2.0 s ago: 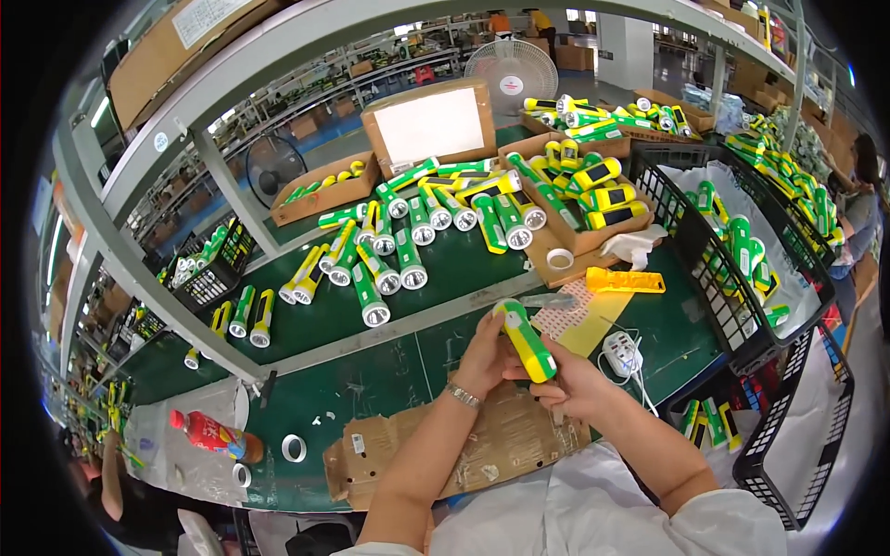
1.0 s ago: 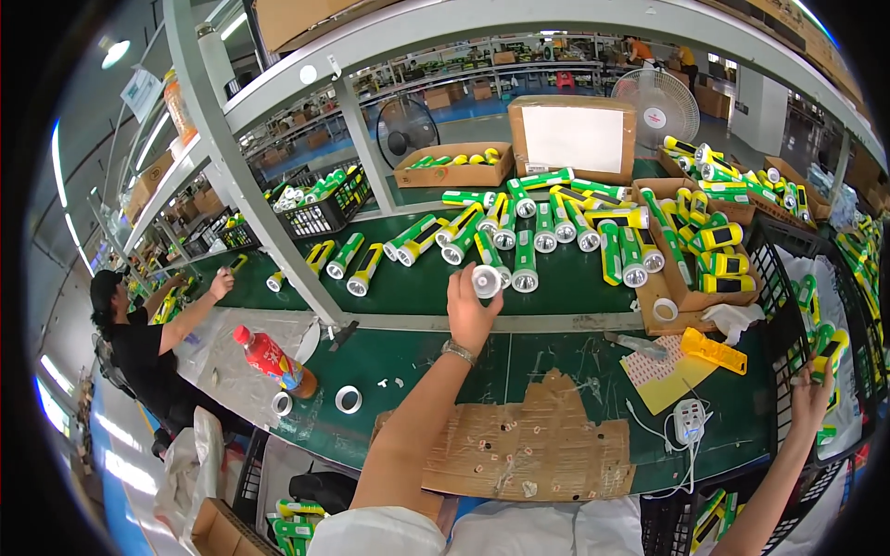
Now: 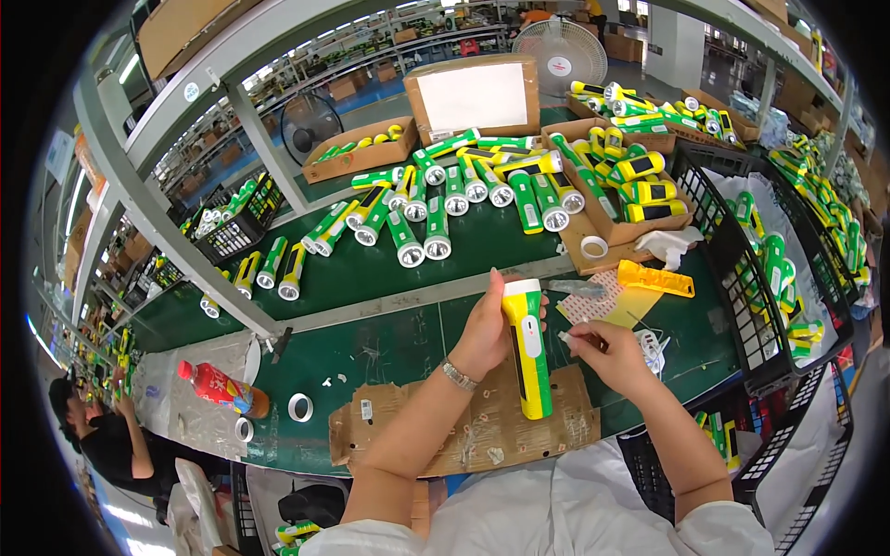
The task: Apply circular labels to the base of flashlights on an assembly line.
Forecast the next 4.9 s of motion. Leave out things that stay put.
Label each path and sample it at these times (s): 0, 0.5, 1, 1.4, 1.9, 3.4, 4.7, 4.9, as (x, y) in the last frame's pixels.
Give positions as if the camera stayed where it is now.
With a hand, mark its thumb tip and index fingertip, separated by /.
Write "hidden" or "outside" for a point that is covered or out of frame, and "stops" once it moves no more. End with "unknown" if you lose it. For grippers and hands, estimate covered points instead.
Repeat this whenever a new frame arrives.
green and yellow flashlight: (528, 347) (546, 357) (550, 357) (555, 350) (545, 353) (512, 294) (535, 321) (526, 319)
white charging cable: (587, 347) (583, 341) (585, 342) (590, 336) (586, 335) (618, 316) hidden hidden
thin metal pick tool: (590, 338) (577, 331) (577, 329) (581, 318) (581, 324) (643, 289) hidden hidden
left hand: (494, 271)/(531, 285) (514, 275)/(557, 298) (519, 278)/(552, 291) (538, 285)/(547, 289) (546, 287)/(546, 292) (544, 291)/(511, 262) (538, 295)/(542, 303) (532, 294)/(536, 297)
right hand: (571, 347)/(575, 338) (564, 338)/(574, 333) (571, 341)/(579, 338) (579, 343)/(587, 339) (570, 341)/(576, 341) (603, 310)/(606, 312) (561, 337)/(567, 332) (551, 374)/(552, 369)

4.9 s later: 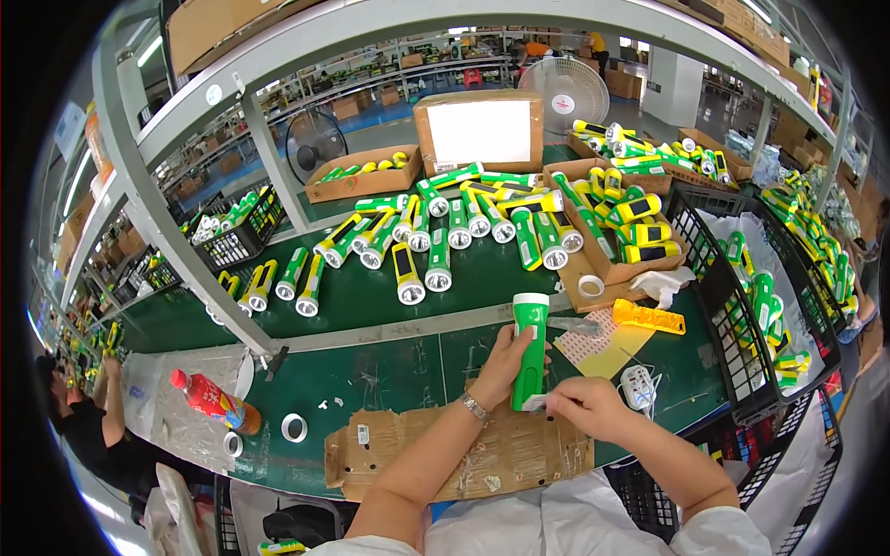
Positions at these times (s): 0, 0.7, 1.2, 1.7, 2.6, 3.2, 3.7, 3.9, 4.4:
green and yellow flashlight: (528, 352) (521, 353) (540, 351) (663, 398) (688, 466) hidden hidden hidden hidden
green and yellow flashlight: (406, 272) (406, 272) (406, 272) (407, 266) (440, 284) (513, 359) (527, 395) (553, 409) (565, 385)
thin metal pick tool: hidden (523, 434) hidden hidden hidden (624, 413) hidden hidden hidden
left hand: (534, 327)/(536, 330) (521, 325)/(529, 333) (540, 330)/(549, 326) (449, 283)/(423, 278) (458, 299)/(430, 264) (482, 288)/(513, 295) (521, 316)/(549, 327) (561, 341)/(578, 350) (575, 409)/(556, 368)
right hand: (551, 404)/(551, 400) (530, 427)/(535, 421) (552, 383)/(546, 386) (679, 437)/(673, 425) (704, 465)/(687, 460) (626, 420)/(629, 405) (579, 364)/(584, 350) (571, 368)/(569, 343) (574, 377)/(574, 353)

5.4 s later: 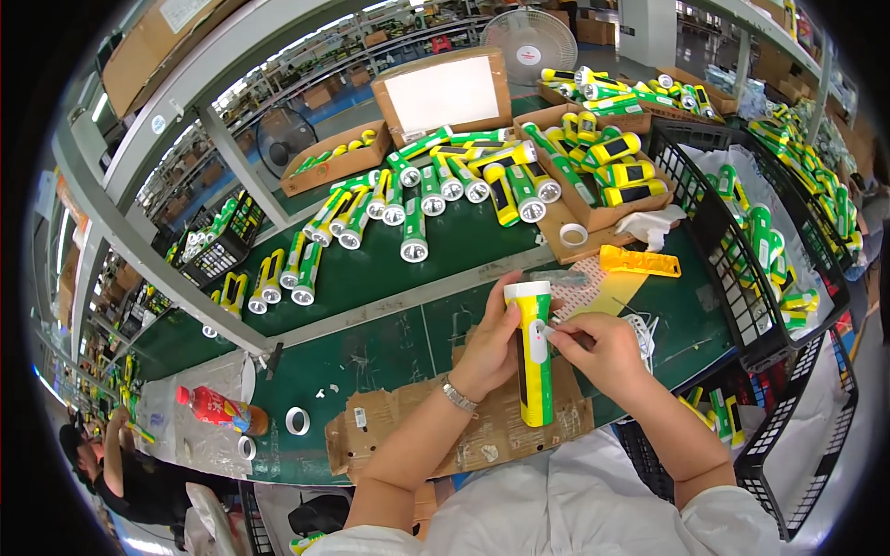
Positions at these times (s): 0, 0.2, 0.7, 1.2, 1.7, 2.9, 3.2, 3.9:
green and yellow flashlight: (533, 353) (540, 353) (535, 330) (499, 307) (526, 334) (512, 313) (513, 317) (636, 247)
white charging cable: (570, 338) (581, 342) (582, 318) (590, 353) (584, 390) stops
thin metal pick tool: (567, 329) (572, 323) (590, 305) (616, 318) hidden (528, 408) (532, 401) hidden
left hand: (513, 301)/(520, 272) (532, 310)/(532, 286) (554, 328)/(526, 276) (526, 295)/(497, 266) (520, 307)/(545, 319) (507, 284)/(519, 290) (507, 288)/(520, 294) (446, 249)/(405, 236)
right hand: (556, 340)/(563, 334) (570, 340)/(580, 334) (562, 322)/(572, 325) (588, 345)/(593, 345) (556, 327)/(555, 312) (530, 390)/(535, 383) (520, 389)/(530, 379) (677, 279)/(664, 278)

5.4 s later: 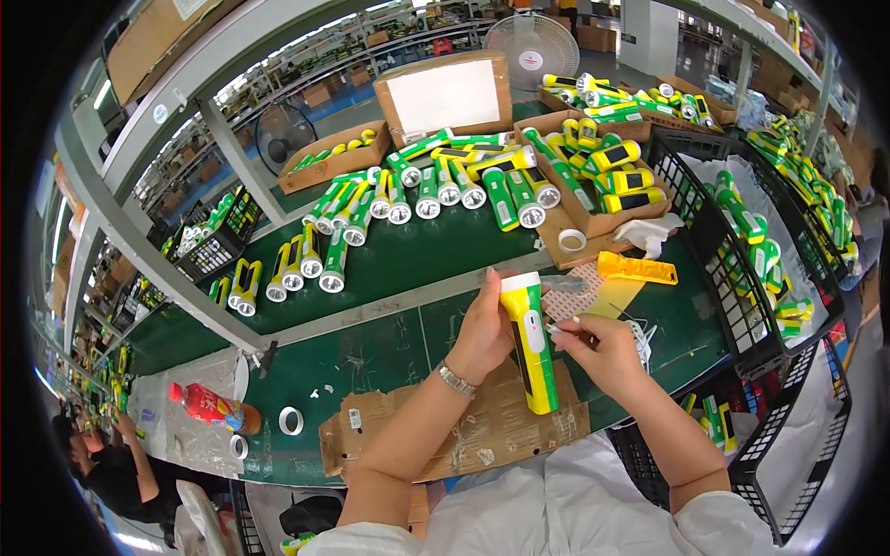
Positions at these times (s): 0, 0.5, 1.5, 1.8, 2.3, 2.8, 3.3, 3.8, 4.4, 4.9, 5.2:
green and yellow flashlight: (531, 343) (544, 339) (513, 323) (519, 355) (526, 337) (522, 327) (501, 322) (497, 324) (515, 321) (724, 383) (712, 422)
white charging cable: (570, 335) (584, 333) (581, 378) stops
thin metal pick tool: (573, 324) (562, 318) (553, 330) (548, 328) (541, 325) (534, 322) (537, 420) (521, 422) hidden hidden hidden
left hand: (487, 269)/(525, 277) (523, 280)/(535, 280) (503, 293)/(532, 299) (524, 310)/(542, 330) (523, 311)/(541, 316) (518, 303)/(536, 305) (504, 296)/(510, 296) (492, 296)/(505, 303) (507, 294)/(525, 284) (352, 271)/(324, 283) (368, 265)/(339, 260)
right hand: (558, 339)/(561, 326) (566, 332)/(577, 332) (571, 336)/(564, 323) (542, 336)/(536, 323) (523, 351)/(540, 345) (535, 341)/(547, 333) (531, 399)/(534, 393) (515, 402)/(522, 397) (550, 339)/(517, 362) (684, 424)/(710, 405) (712, 417)/(716, 411)

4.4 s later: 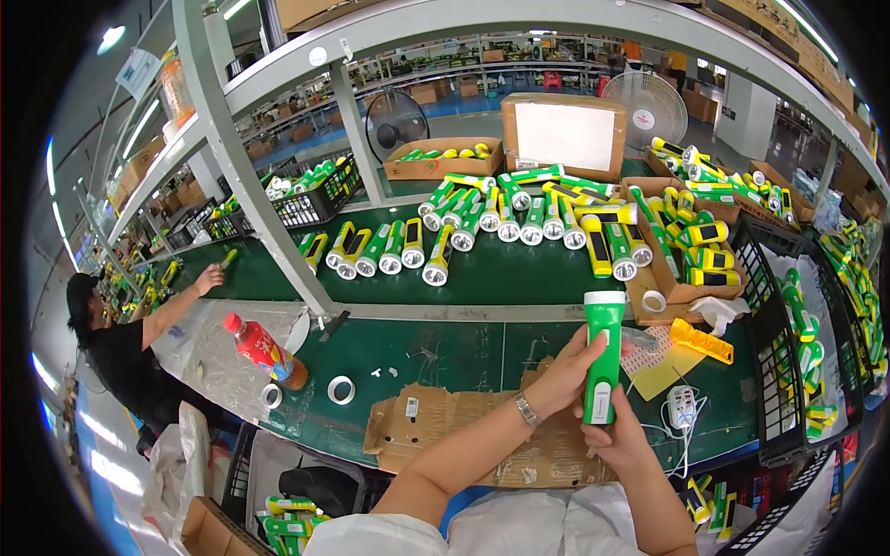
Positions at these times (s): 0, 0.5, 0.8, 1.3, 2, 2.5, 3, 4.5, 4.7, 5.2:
green and yellow flashlight: (602, 357) (748, 462) (722, 502) hidden hidden hidden hidden hidden hidden hidden
green and yellow flashlight: (439, 256) (437, 250) (445, 256) (531, 287) (601, 377) (619, 411) (595, 386) (622, 368) (587, 348) (592, 373)
white charging cable: (648, 427) (648, 427) (648, 427) (648, 427) (643, 393) (641, 404) (639, 415) (648, 379) (653, 384) (644, 417)
thin metal pick tool: hidden hidden hidden hidden (633, 381) hidden hidden (648, 370) (642, 375) (627, 389)
left hand: (600, 332)/(613, 328) (443, 271)/(411, 273) (462, 271)/(435, 257) (533, 293)/(520, 263) (590, 316)/(608, 319) (639, 424)/(639, 405) (612, 375)/(606, 356) (624, 369)/(611, 321) (610, 347)/(587, 309) (591, 349)/(611, 365)
right hand: (622, 382)/(586, 396) (702, 493)/(728, 482) (722, 498)/(727, 494) (748, 474)/(748, 470) (632, 392)/(639, 380) (643, 383)/(648, 369) (634, 362)/(633, 364) (639, 376)/(644, 378) (641, 380)/(644, 383) (632, 377)/(635, 363)

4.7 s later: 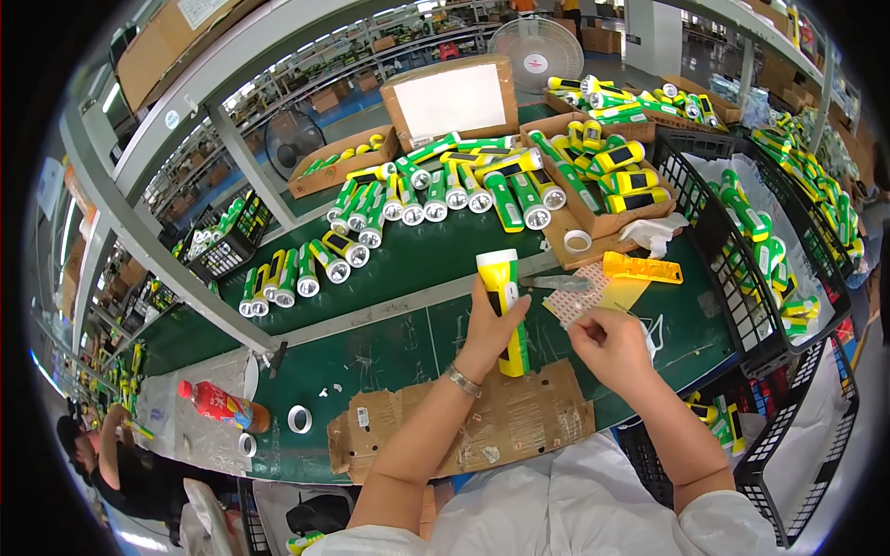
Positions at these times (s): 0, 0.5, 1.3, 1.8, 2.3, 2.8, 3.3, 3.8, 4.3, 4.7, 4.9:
green and yellow flashlight: (505, 313) (522, 335) (527, 331) (508, 321) (506, 328) (537, 316) (740, 246) (776, 256) hidden hidden hidden
green and yellow flashlight: (503, 202) (503, 202) (503, 202) (503, 202) (503, 202) (503, 202) (502, 202) (510, 201) (515, 271) (522, 323) (540, 344)
white charging cable: (587, 331) (592, 365) (592, 365) (592, 365) (592, 365) (592, 365) (592, 365) (592, 365) (583, 363) (584, 354) (584, 334)
thin metal pick tool: (573, 325) (562, 343) (545, 369) (523, 421) (513, 418) hidden hidden hidden (590, 348) (574, 335) (582, 323)
left hand: (533, 304)/(500, 271) (517, 310)/(543, 321) (525, 306)/(538, 304) (509, 300)/(514, 296) (501, 300)/(512, 306) (528, 292)/(542, 284) (515, 211)/(493, 215) (512, 218)/(515, 221) (538, 291)/(517, 242) (532, 312)/(501, 254) (535, 309)/(529, 274)
right hand: (573, 331)/(579, 332) (562, 329)/(562, 314) (553, 372)/(560, 370) (540, 406)/(534, 398) (518, 401)/(523, 394) (560, 336)/(533, 358) (753, 274)/(732, 279) (786, 249)/(769, 248) (588, 356)/(590, 337) (577, 354)/(582, 349) (578, 335)/(580, 330)

